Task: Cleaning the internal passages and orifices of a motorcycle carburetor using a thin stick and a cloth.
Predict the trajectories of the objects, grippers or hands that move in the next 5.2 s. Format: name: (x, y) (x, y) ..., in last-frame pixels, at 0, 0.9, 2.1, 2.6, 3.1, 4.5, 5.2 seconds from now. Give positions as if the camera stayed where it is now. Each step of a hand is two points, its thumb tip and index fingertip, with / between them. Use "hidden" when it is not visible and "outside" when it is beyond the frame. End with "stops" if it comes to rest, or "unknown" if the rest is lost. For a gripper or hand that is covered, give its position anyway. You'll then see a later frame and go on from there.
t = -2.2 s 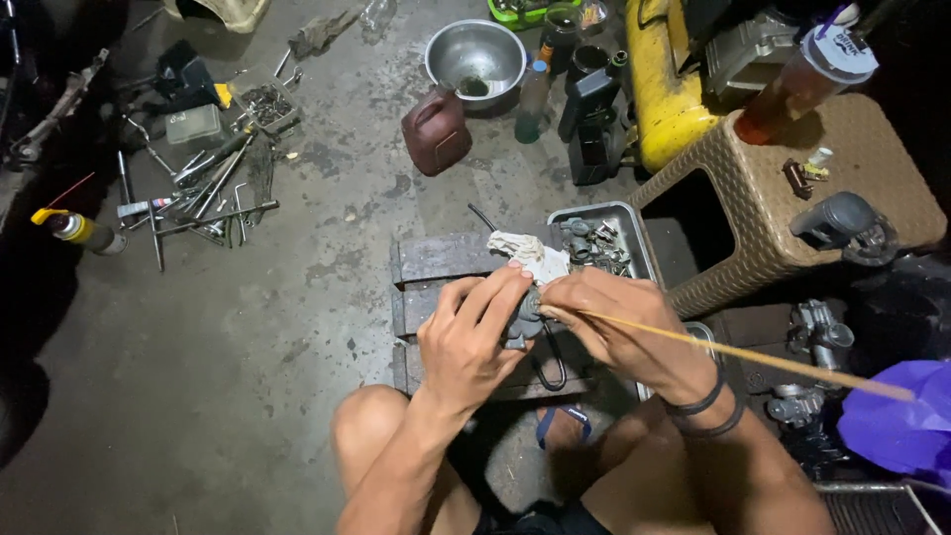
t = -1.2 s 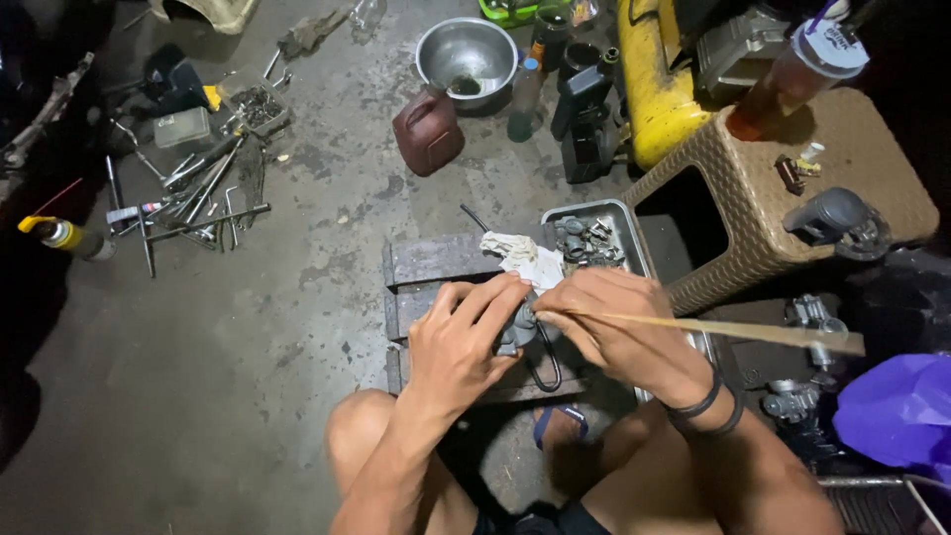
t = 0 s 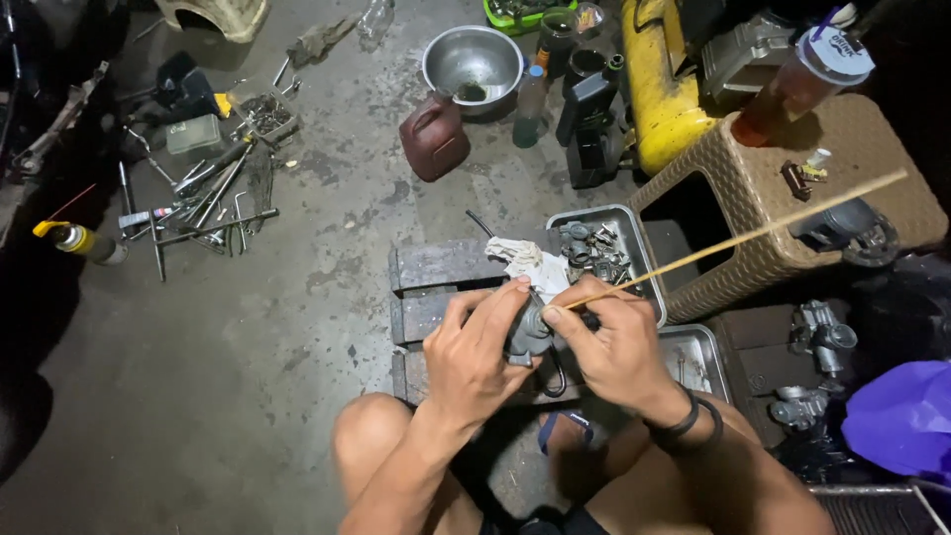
gray metal carburetor: (526, 330) (528, 330) (535, 333) (527, 320) (492, 346) (515, 341) (511, 339)
long thin wooden stick: (728, 244) (745, 227) (737, 223) (771, 259) (740, 309) (698, 315) (706, 314)
left hand: (553, 345)/(527, 289) (541, 367)/(535, 301) (536, 335)/(546, 306) (526, 338)/(534, 296) (484, 389)/(485, 384) (550, 360)/(523, 292) (554, 356)/(524, 295)
right hand: (549, 306)/(547, 314) (575, 295)/(571, 303) (555, 306)/(557, 320) (602, 284)/(594, 292) (605, 278)/(602, 269) (548, 312)/(559, 319) (551, 317)/(558, 320)

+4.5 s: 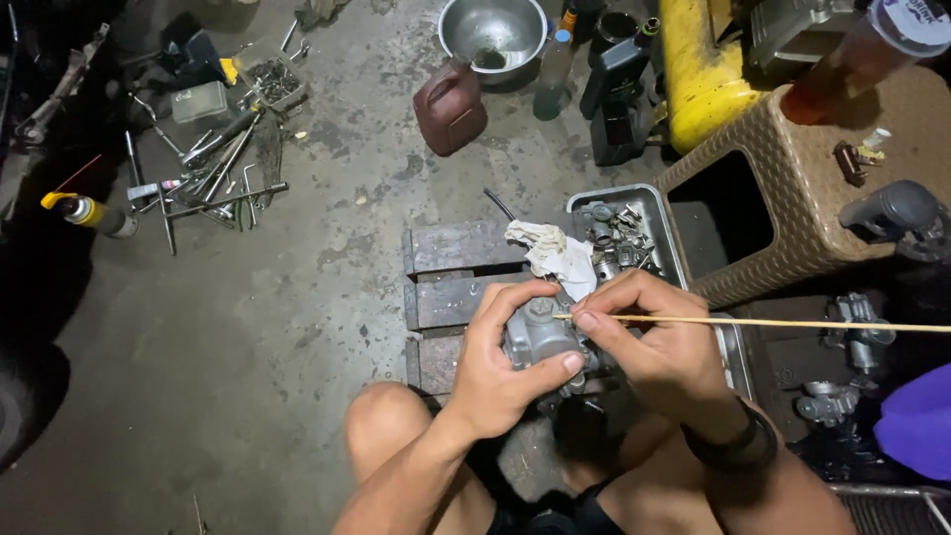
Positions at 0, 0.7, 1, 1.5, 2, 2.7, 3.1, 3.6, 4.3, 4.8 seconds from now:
gray metal carburetor: (542, 340) (539, 339) (535, 335) (542, 340) (538, 357) (531, 360) (531, 356) (527, 330) (530, 341) (527, 341)
long thin wooden stick: (755, 322) (765, 323) (776, 354) (778, 369) (792, 379) (800, 394) (792, 398) (761, 416) (760, 397) (768, 362)
left hand: (581, 364)/(552, 286) (585, 359)/(553, 291) (580, 354)/(545, 286) (554, 347)/(546, 282) (502, 347)/(544, 282) (479, 369)/(524, 289) (474, 351)/(518, 281) (507, 335)/(511, 274) (529, 364)/(517, 289) (493, 341)/(511, 278)
right hand: (581, 311)/(591, 319) (584, 316)/(591, 320) (604, 304)/(612, 301) (609, 286)/(614, 282) (616, 285)/(619, 283) (622, 296)/(620, 294) (616, 307)/(609, 304) (579, 313)/(576, 318) (584, 321)/(573, 327) (605, 312)/(600, 307)

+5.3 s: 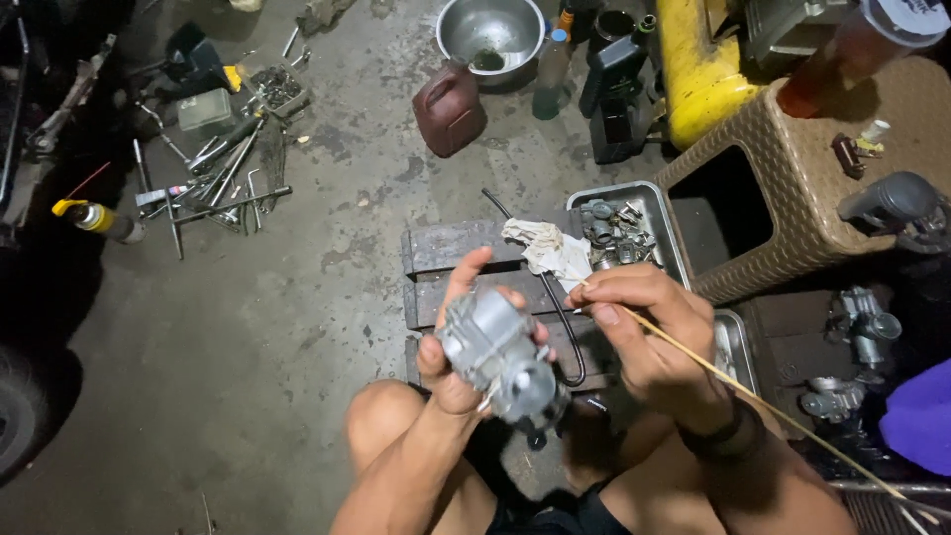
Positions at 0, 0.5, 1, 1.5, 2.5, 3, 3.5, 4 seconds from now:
gray metal carburetor: (498, 354) (491, 359) (490, 345) (471, 360) (497, 312) (500, 317) (498, 317) (491, 319)
long thin wooden stick: (750, 397) (745, 416) (683, 350) (725, 402) (604, 400) (632, 382) (628, 406) (605, 421)
left hand: (425, 348)/(485, 253) (417, 318)/(488, 257) (417, 306)/(486, 263) (404, 307)/(474, 290) (446, 290)/(518, 273) (452, 293)/(505, 274) (443, 289)/(520, 271) (432, 297)/(509, 269)
right hand: (598, 298)/(587, 298) (578, 299)/(576, 291) (586, 266)/(581, 251) (580, 328)/(569, 321) (517, 341)/(543, 301) (569, 338)/(569, 339) (555, 348)/(558, 346) (537, 365)/(546, 358)

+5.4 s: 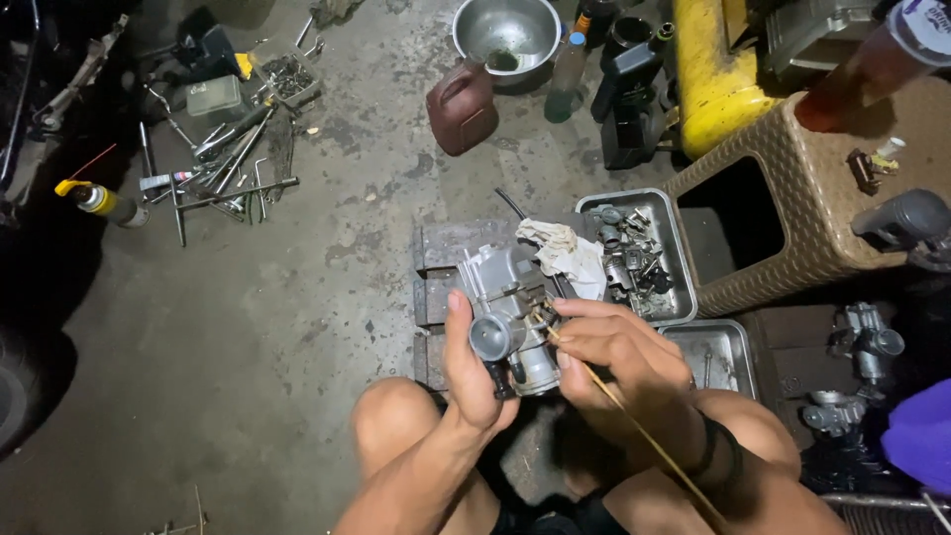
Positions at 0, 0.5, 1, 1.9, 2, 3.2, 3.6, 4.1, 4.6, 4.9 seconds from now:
gray metal carburetor: (508, 315) (519, 317) (520, 324) (520, 324) (520, 324) (525, 327) (514, 323) (507, 311) (500, 331) (489, 316)
long thin wooden stick: (636, 424) (648, 418) (645, 416) (630, 411) (630, 412) (656, 405) (740, 413) (735, 408) (745, 364) (713, 348)
left hand: (453, 292)/(520, 264) (470, 280)/(546, 272) (484, 293)/(542, 295) (491, 298)/(503, 292) (490, 298)/(502, 291) (496, 303)/(506, 296) (485, 299)/(493, 280) (481, 297)/(497, 253) (463, 310)/(499, 251) (449, 297)/(483, 239)
right hand: (568, 343)/(569, 352) (569, 344)/(571, 344) (563, 346)/(561, 345) (568, 337)/(565, 343) (567, 341)/(566, 345) (591, 337)/(586, 343) (596, 356)/(589, 362) (570, 368)/(574, 346) (591, 331)/(590, 341) (583, 251)/(591, 260)

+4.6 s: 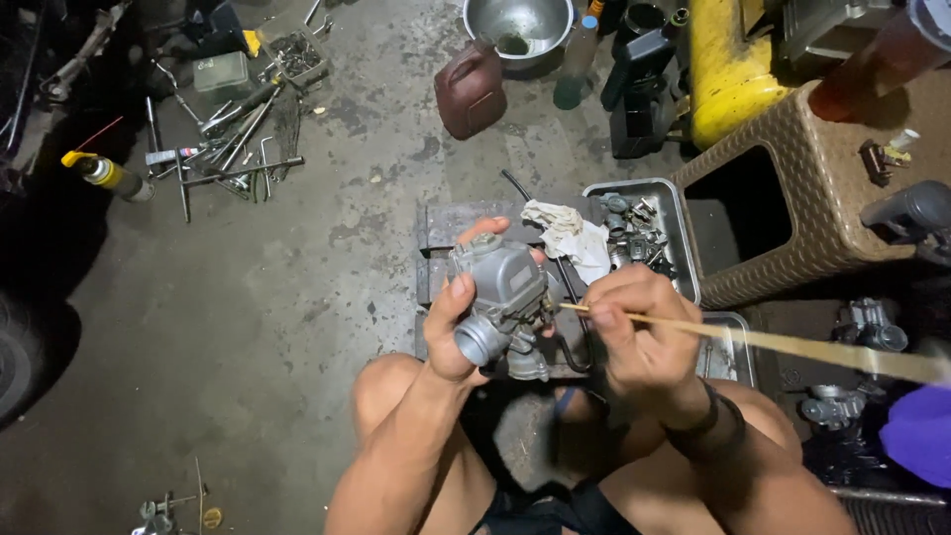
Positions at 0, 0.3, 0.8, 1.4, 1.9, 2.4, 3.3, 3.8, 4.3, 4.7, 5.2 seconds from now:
gray metal carburetor: (504, 303) (494, 289) (506, 297) (489, 283) (486, 287) (495, 299) (500, 294) (498, 297) (501, 294) stops
long thin wooden stick: (750, 337) (718, 325) (748, 401) (659, 347) (741, 282) (722, 265) (712, 383) (724, 359) (720, 338) (730, 341) (732, 342)
left hand: (467, 280)/(505, 225) (455, 266)/(490, 212) (455, 249)/(517, 231) (433, 237)/(508, 250) (458, 255)/(471, 222) (463, 281)/(493, 230) (482, 271)/(485, 233) (476, 276)/(478, 236) (482, 267)/(484, 234) (486, 268)/(486, 234) (491, 268)/(490, 235)
right hand: (596, 303)/(594, 314) (590, 225)/(598, 235) (563, 329)/(572, 327) (555, 283)/(560, 278) (577, 290)/(587, 308) (565, 303)/(572, 328) (552, 320)/(563, 338) (554, 311)/(557, 325) (553, 301)/(564, 318) (562, 302)/(569, 316) (553, 304)/(563, 321)

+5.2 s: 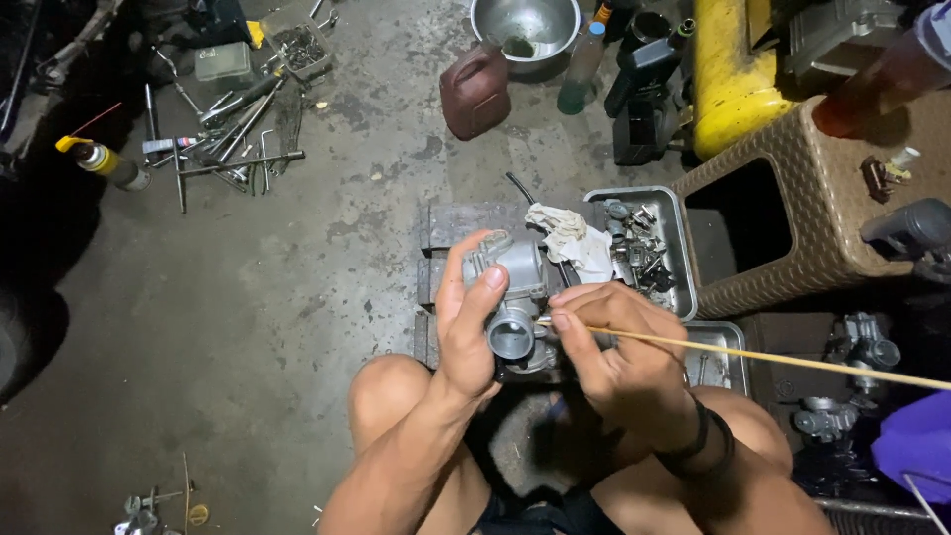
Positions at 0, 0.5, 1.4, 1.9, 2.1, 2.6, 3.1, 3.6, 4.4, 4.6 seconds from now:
gray metal carburetor: (513, 297) (511, 296) (511, 297) (514, 299) (515, 298) (513, 299) (505, 292) (513, 307) (526, 336) (524, 338)
long thin wooden stick: (743, 354) (743, 360) (746, 351) (749, 345) (750, 344) (749, 347) (777, 324) (766, 372) (767, 415) (763, 422)
left hand: (498, 271)/(497, 238) (494, 273)/(493, 237) (494, 267)/(495, 236) (501, 270)/(506, 238) (499, 270)/(505, 238) (498, 273)/(501, 238) (460, 243)/(520, 230) (469, 267)/(519, 241) (482, 293)/(561, 267) (484, 292)/(563, 268)
right hand: (562, 309)/(571, 327) (567, 314)/(574, 329) (562, 315)/(566, 326) (565, 297)/(569, 328) (563, 302)/(570, 334) (569, 301)/(577, 330) (638, 284)/(643, 305) (595, 335)/(601, 346) (640, 379)/(650, 367) (638, 383)/(632, 378)

